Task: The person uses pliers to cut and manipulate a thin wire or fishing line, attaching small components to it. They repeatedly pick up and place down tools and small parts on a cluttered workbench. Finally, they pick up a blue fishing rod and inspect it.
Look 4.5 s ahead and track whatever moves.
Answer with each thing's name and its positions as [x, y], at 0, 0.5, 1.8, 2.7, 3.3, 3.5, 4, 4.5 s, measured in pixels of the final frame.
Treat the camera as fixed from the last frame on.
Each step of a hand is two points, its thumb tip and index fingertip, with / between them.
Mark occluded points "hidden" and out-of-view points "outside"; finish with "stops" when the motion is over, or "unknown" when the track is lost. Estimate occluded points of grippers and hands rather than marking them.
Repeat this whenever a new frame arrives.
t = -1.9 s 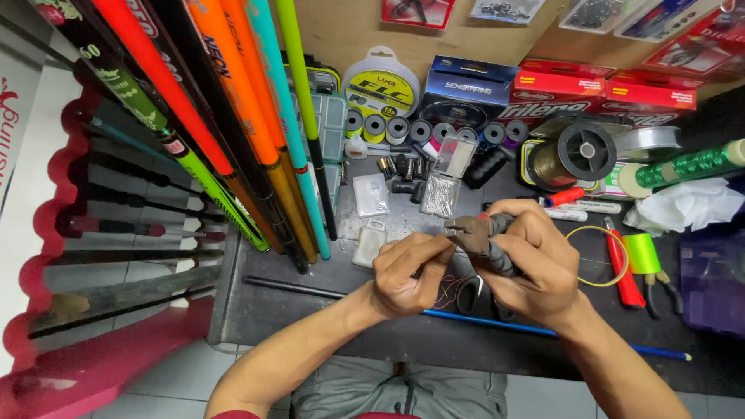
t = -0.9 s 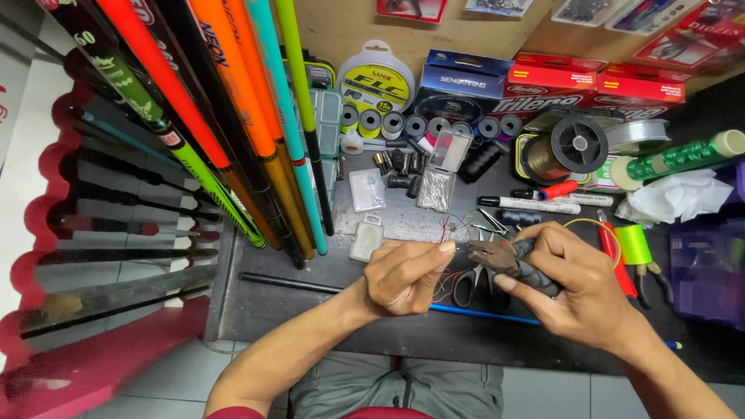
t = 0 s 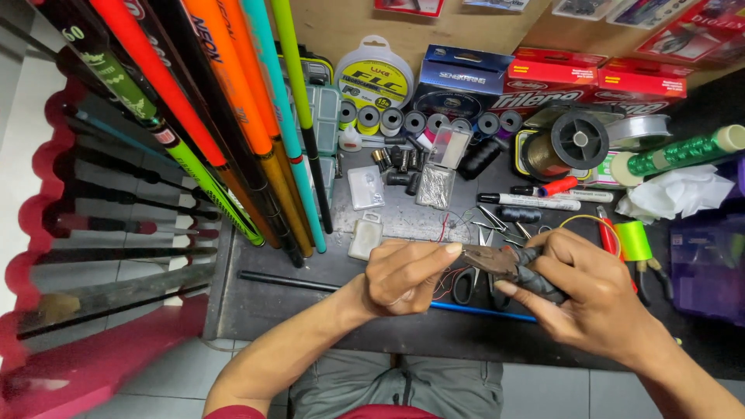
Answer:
rusty pliers with black wrapped handles: [520, 269] [534, 270] [523, 284] [522, 284] [525, 274] [527, 272] [523, 284] [520, 294]
left hand: [441, 257]/[451, 252] [440, 253]/[461, 250] [460, 249]/[467, 251] [460, 249]/[465, 249] [460, 251]/[464, 245] [460, 249]/[463, 246] [460, 249]/[467, 250] [461, 255]/[468, 258]
right hand: [504, 283]/[540, 286] [542, 274]/[589, 293] [505, 298]/[533, 308] [508, 298]/[521, 298] [523, 277]/[558, 301] [513, 278]/[551, 290] [507, 295]/[544, 310] [508, 311]/[541, 337]

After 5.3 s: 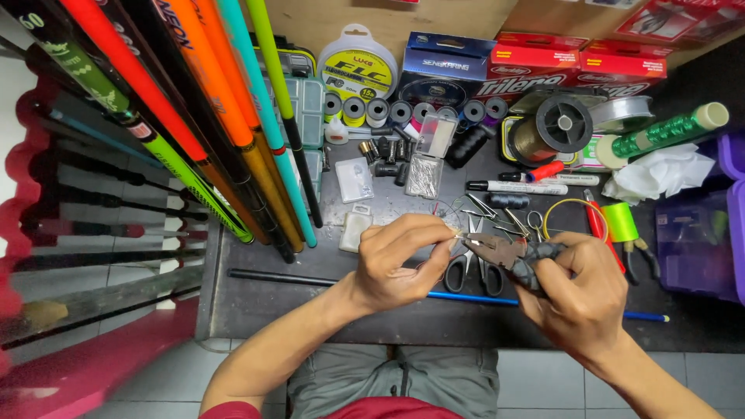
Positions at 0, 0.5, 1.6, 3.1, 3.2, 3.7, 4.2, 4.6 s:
rusty pliers with black wrapped handles: [520, 260] [512, 270] [515, 274] [552, 297] [548, 296] [528, 302] [486, 319] [473, 327]
small translucent plastic case with hang tab: [354, 229] [354, 229] [354, 229] [354, 229] [354, 229] [358, 220] [404, 274] [412, 294]
thin straight metal wire: [458, 235] [460, 238] [471, 243] hidden [423, 250] stops
left hand: [446, 235]/[449, 234] [447, 234]/[454, 235] [457, 239]/[466, 240] [460, 241]/[455, 235] [436, 234]/[426, 233] [377, 238]/[357, 220] [411, 264]/[434, 233] [414, 274]/[452, 250]
right hand: [521, 257]/[559, 289] [495, 284]/[525, 296] [525, 275]/[504, 286] [569, 300]/[538, 316] [566, 300]/[538, 318] [535, 302]/[522, 328] [482, 316]/[478, 325] [472, 330]/[467, 332]

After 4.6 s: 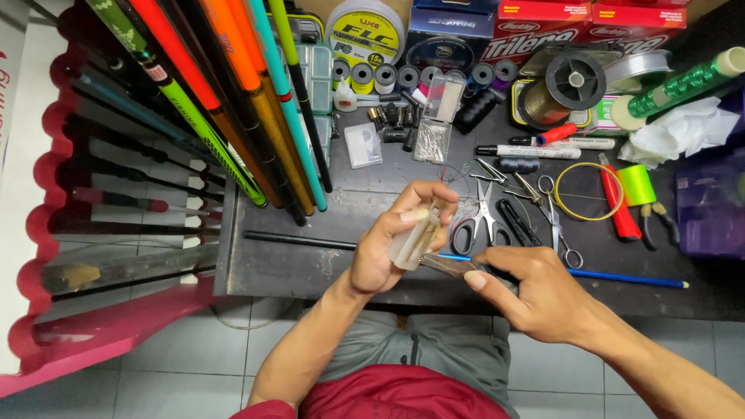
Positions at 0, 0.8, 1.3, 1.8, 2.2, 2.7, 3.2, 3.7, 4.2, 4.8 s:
rusty pliers with black wrapped handles: [475, 271] [477, 254] [479, 230] [497, 162] [474, 136] [470, 153] [459, 156] [462, 162] [467, 159] [469, 157]
small translucent plastic case with hang tab: [414, 239] [448, 210] hidden hidden hidden hidden [366, 188] stops
left hand: [415, 215]/[454, 194] [449, 217]/[448, 191] [385, 199]/[370, 170] [458, 144]/[438, 102] [442, 100]/[429, 72] [436, 118]/[432, 103] [424, 110]/[424, 111] [425, 118]/[425, 117] [427, 113]/[425, 114] [427, 111]/[428, 111]
right hand: [473, 272]/[470, 278] [461, 255]/[470, 257] [478, 238]/[491, 229] [472, 175]/[517, 201] [452, 143]/[491, 163] [446, 162]/[477, 186] [441, 168]/[472, 185] [445, 167]/[477, 182] [454, 160]/[480, 176] [460, 160]/[483, 176]

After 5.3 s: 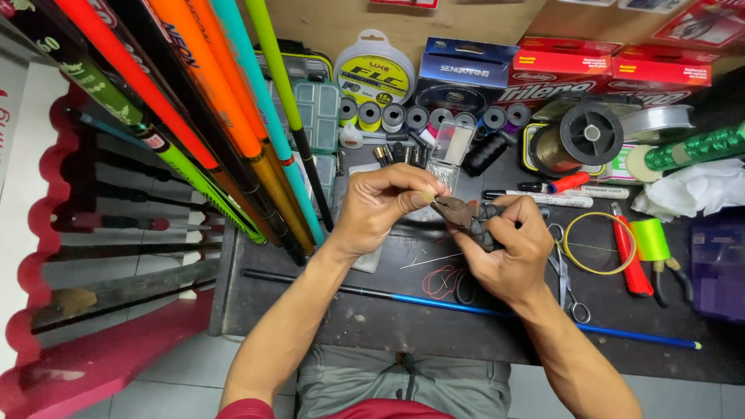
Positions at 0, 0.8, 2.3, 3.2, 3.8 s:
rusty pliers with black wrapped handles: [476, 222] [478, 221] [494, 205] [497, 199] [531, 184]
thin straight metal wire: [433, 260] [433, 260] [433, 260] [433, 260] [464, 254]
left hand: [434, 198]/[435, 194] [435, 194]/[433, 188] [401, 200]/[396, 206] [416, 194]/[409, 195] [464, 259]/[444, 251]
right hand: [462, 224]/[488, 242] [467, 219]/[488, 239] [478, 205]/[503, 227] [480, 201]/[504, 219] [514, 188]/[530, 198]

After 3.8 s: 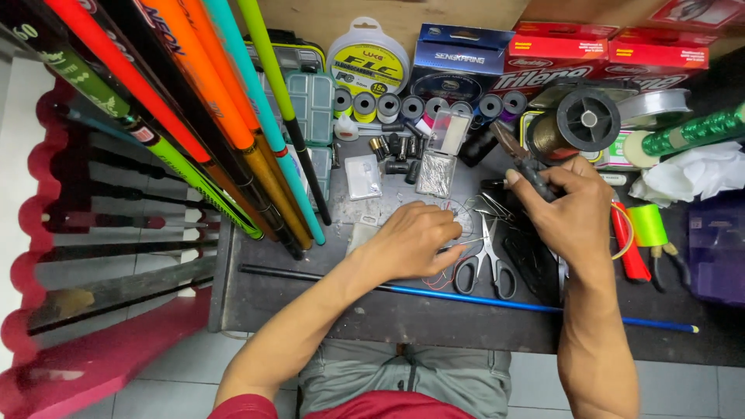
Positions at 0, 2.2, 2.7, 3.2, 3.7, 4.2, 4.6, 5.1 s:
rusty pliers with black wrapped handles: [530, 171] [550, 210] stops
small metal rod tip tube: hidden hidden [490, 219] [459, 162] [417, 135] [404, 139] stops
left hand: [464, 249]/[443, 242] [454, 266]/[472, 252] [461, 241]/[487, 221] [442, 195]/[453, 160] [409, 155]/[417, 152] stops

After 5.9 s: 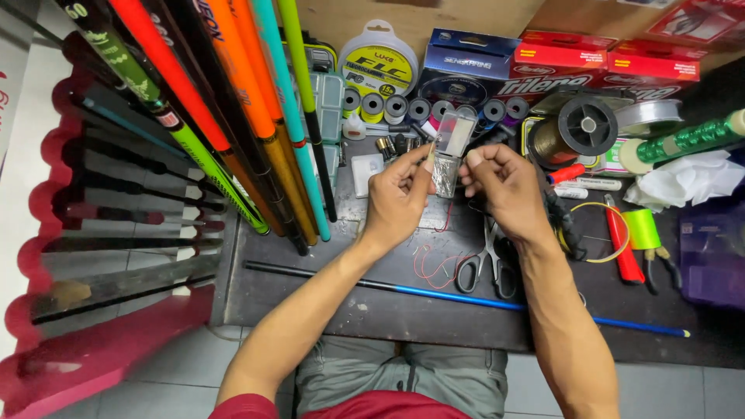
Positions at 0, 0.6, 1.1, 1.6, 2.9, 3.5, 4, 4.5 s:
small metal rod tip tube: [433, 149] [456, 173] [469, 174] [473, 177] [468, 178] [479, 189] stops
tiny silver swivel pin: [468, 155] [479, 166] [488, 172] [477, 179] [488, 174] [482, 189] stops
left hand: [426, 166]/[433, 150] [452, 181]/[458, 163] [460, 183]/[470, 174] [463, 190]/[474, 177] [455, 188]/[464, 172] [465, 198]/[485, 188] stops
right hand: [471, 155]/[466, 158] [481, 169]/[485, 162] [490, 179]/[504, 167] [479, 183]/[490, 177] [498, 183]/[491, 174] [488, 196]/[480, 180] [483, 193]/[477, 182] [478, 188]/[472, 189]

